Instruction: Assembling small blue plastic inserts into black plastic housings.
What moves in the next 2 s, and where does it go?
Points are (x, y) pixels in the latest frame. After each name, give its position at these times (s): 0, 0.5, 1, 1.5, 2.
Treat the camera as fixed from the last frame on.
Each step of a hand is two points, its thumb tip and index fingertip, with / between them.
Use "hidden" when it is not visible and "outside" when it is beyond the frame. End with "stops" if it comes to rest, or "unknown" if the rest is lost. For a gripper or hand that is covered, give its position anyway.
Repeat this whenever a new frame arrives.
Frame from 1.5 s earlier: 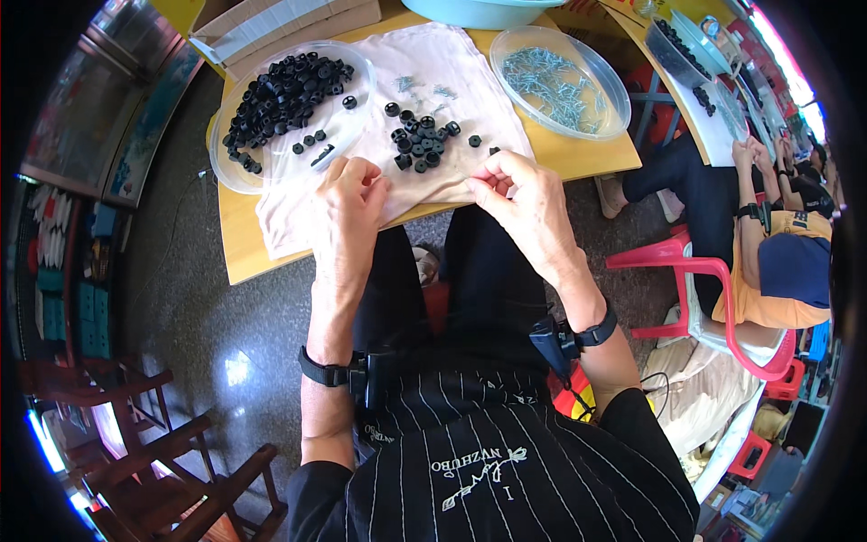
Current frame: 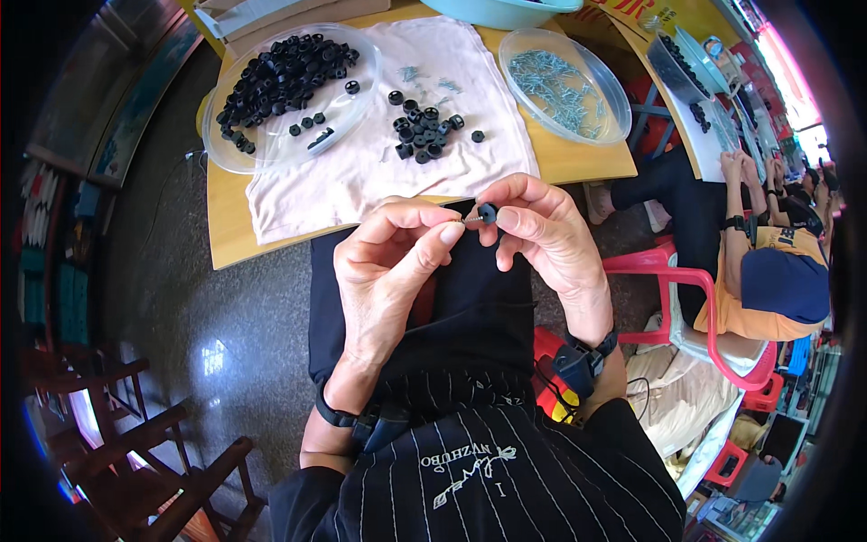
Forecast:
black plastic round housing: (486, 213) (475, 217) (469, 214) (510, 199) (494, 204)
small bluish-silver pin insert: (471, 220) (460, 221) (461, 218) (500, 204) (483, 209)
left hand: (452, 233)/(446, 217) (446, 235)/(438, 221) (451, 230)/(442, 219) (403, 166)/(393, 145) (383, 163)/(385, 144)
right hand: (506, 214)/(482, 198) (495, 217)/(473, 201) (485, 220)/(469, 205) (520, 200)/(508, 189) (504, 205)/(493, 193)

